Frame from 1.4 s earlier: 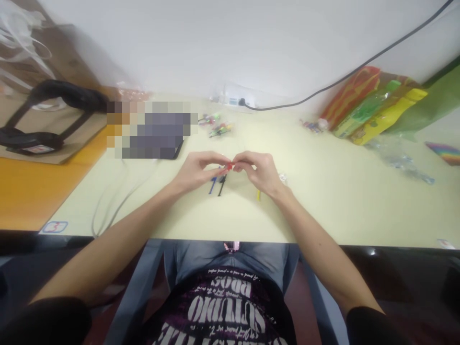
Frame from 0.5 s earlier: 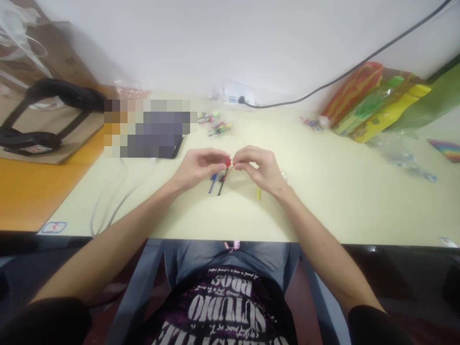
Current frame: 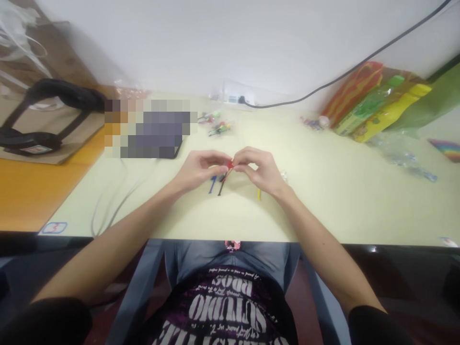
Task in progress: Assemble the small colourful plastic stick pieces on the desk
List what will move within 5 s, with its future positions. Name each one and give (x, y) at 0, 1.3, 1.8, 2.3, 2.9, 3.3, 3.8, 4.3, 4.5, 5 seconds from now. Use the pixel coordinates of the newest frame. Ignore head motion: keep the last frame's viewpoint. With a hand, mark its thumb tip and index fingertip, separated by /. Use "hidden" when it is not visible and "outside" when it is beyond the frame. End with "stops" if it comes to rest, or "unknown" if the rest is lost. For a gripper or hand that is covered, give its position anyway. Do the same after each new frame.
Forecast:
red plastic stick with round piece: (229, 166) (232, 174) (237, 178) (234, 180) (232, 182) stops
yellow plastic stick: (259, 194) (259, 194) (259, 194) (259, 194) (259, 194) (259, 194) (259, 194) (259, 194) (256, 186) (257, 177)
yellow round plastic piece: hidden hidden hidden (255, 176) (254, 177) (249, 174) (237, 177) (238, 175) (239, 175) (239, 171)
left hand: (230, 170)/(231, 162) (232, 177)/(235, 170) (235, 179)/(238, 173) (232, 183)/(240, 180) (231, 185)/(236, 185) (237, 183)/(243, 176) (239, 185)/(245, 175) (236, 179)/(240, 175) (237, 180)/(238, 174) (236, 177)/(240, 171)
right hand: (236, 166)/(234, 171) (240, 172)/(240, 175) (240, 173)/(240, 170) (257, 179)/(257, 176) (254, 178)/(253, 183) (248, 173)/(247, 176) (236, 178)/(241, 164) (260, 185)/(260, 187) (259, 188)/(258, 190) (260, 184)/(255, 185)

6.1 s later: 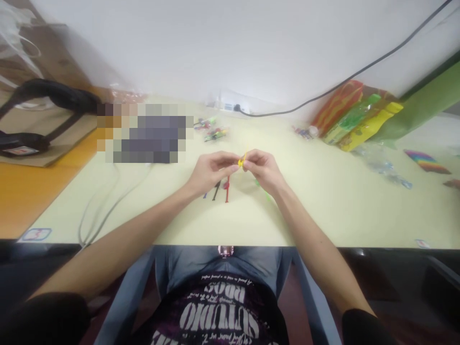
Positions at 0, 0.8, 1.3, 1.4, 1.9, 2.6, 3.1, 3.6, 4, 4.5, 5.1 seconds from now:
yellow plastic stick: (242, 161) (243, 164) (244, 165) (245, 167) (239, 182) (232, 196) stops
yellow round plastic piece: (240, 164) (241, 166) (240, 167) (242, 167) (238, 177) (235, 188) stops
green plastic stick: hidden hidden hidden hidden (266, 188) (266, 188) (263, 186) (260, 183) (262, 180) (261, 179) (247, 171)
green round plastic piece: (258, 181) (258, 181) (258, 181) (258, 181) (258, 181) (258, 181) (242, 180) (239, 177) (239, 176) (240, 173) (236, 163)
left hand: (240, 170)/(241, 162) (241, 171)/(242, 163) (240, 171)/(243, 164) (241, 172)/(244, 165) (238, 183)/(242, 179) (245, 195)/(253, 176) (243, 185)/(250, 179) (237, 185)/(249, 178) (241, 182)/(246, 177) (245, 181)/(241, 173) (240, 172)/(238, 161)
right hand: (242, 164)/(245, 164) (242, 169)/(246, 168) (243, 168)/(246, 164) (245, 168)/(247, 162) (267, 157)/(268, 156) (259, 180)/(259, 183) (258, 180)/(259, 183) (265, 189)/(266, 193) (266, 186)/(265, 187) (263, 179)/(260, 183) (244, 174)/(246, 170)

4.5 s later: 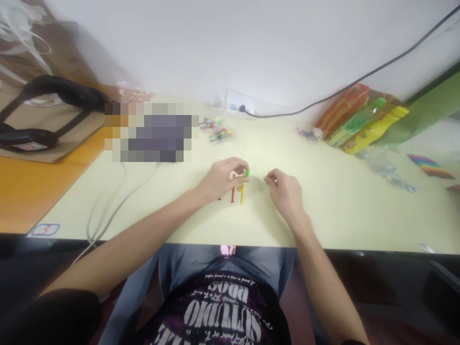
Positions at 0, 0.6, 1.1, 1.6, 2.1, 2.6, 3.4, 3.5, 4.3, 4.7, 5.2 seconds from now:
green plastic stick: (267, 179) (257, 170) (252, 175) (252, 176) (254, 177) (257, 185) (252, 192) stops
green round plastic piece: (247, 172) (245, 162) (250, 167) (250, 170) (251, 174) (256, 181) (250, 186) stops
white plastic stick: (289, 195) (289, 195) (289, 195) (289, 195) (289, 195) (289, 195) (289, 195) (289, 195) (289, 195) (286, 186) (256, 158)
white round plastic piece: (281, 181) (281, 181) (281, 181) (281, 181) (281, 181) (281, 181) (280, 183) (282, 181) (265, 192) (261, 181) (246, 160)
left hand: (252, 180)/(248, 172) (248, 172)/(246, 160) (249, 174)/(247, 164) (249, 175)/(249, 167) (252, 177)/(253, 173) (256, 186)/(257, 182) (253, 192)/(250, 187) (256, 193)/(257, 179) (261, 196)/(269, 190) (258, 188)/(264, 181) (247, 166)/(245, 158)
right hand: (268, 180)/(266, 183) (252, 174)/(253, 169) (250, 174)/(249, 172) (252, 172)/(253, 171) (252, 176)/(256, 176) (290, 168)/(291, 172) (280, 184)/(278, 185) (281, 184)/(279, 181) (281, 187)/(285, 177) (286, 186)/(284, 188) (257, 162)/(257, 161)

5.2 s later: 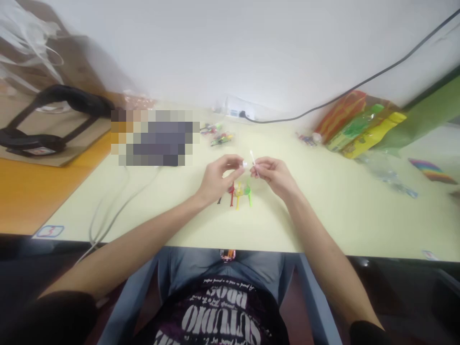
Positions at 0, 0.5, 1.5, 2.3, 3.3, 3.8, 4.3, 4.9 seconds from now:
white plastic stick: (254, 163) (248, 170) (249, 171) (251, 176) (253, 180) (262, 190) stops
white round plastic piece: (245, 165) (247, 168) (248, 168) (249, 171) (251, 176) (261, 183) (258, 186) (258, 186)
blue plastic stick with round piece: (216, 178) (216, 178) (216, 178) (216, 178) (216, 178) (216, 178) (216, 178) (209, 186)
left hand: (246, 171)/(245, 162) (248, 174)/(246, 166) (249, 174)/(246, 165) (249, 177)/(248, 169) (248, 180)/(251, 175) (257, 194)/(260, 178) (217, 163)/(220, 158) (217, 167)/(219, 164)
right hand: (256, 167)/(256, 166) (250, 172)/(250, 173) (252, 169)/(252, 170) (252, 170)/(253, 174) (250, 176)/(253, 191) (259, 183)/(262, 168) (261, 179)/(263, 170) (203, 187)/(205, 189)

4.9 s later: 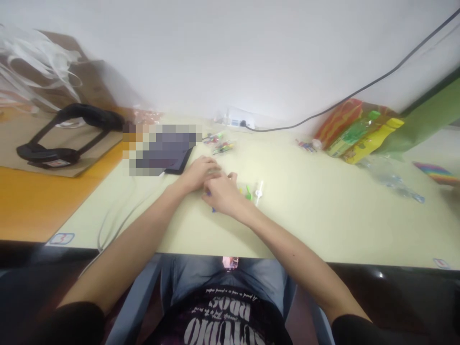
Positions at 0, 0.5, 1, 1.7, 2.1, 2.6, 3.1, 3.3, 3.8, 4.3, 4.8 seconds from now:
blue plastic stick with round piece: (211, 195) (247, 164) (251, 172) (249, 172) (247, 171) (247, 170) (237, 176) (233, 176) (230, 175) (225, 178) (225, 178)
left hand: (219, 175)/(221, 172) (226, 179)/(231, 172) (231, 175)/(241, 171) (235, 177)/(239, 175) (236, 173)/(238, 174) (236, 171)/(240, 173) (237, 169)/(240, 168) (237, 179)/(239, 160) (233, 185)/(235, 161) (236, 185)/(239, 164) (232, 184)/(234, 160)
right hand: (205, 195)/(208, 197) (239, 169)/(238, 167) (247, 175)/(244, 175) (251, 175)/(249, 174) (258, 173)/(249, 173) (256, 170)/(248, 168) (245, 175)/(241, 177) (246, 174)/(241, 177) (246, 174)/(239, 176) (234, 179)/(235, 170) (223, 193)/(233, 187)

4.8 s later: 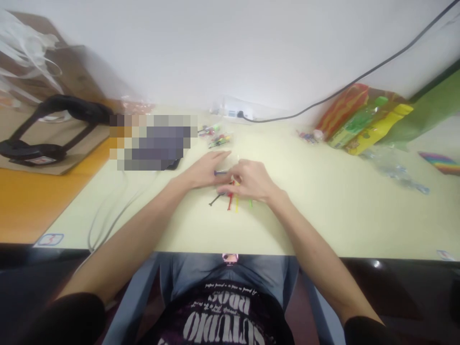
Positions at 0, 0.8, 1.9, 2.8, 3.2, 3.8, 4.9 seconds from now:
red plastic stick with round piece: (230, 200) (230, 200) (230, 200) (230, 200) (230, 200) (230, 197) (240, 168)
black plastic stick with round piece: (218, 196) (234, 154) (248, 163) (236, 163) (227, 172) (223, 173) (223, 173)
right hand: (219, 189)/(230, 182) (239, 154)/(238, 154) (256, 166)/(252, 166) (246, 164)/(246, 163) (235, 173)/(231, 169) (228, 200)/(232, 191) (247, 169)/(236, 172)

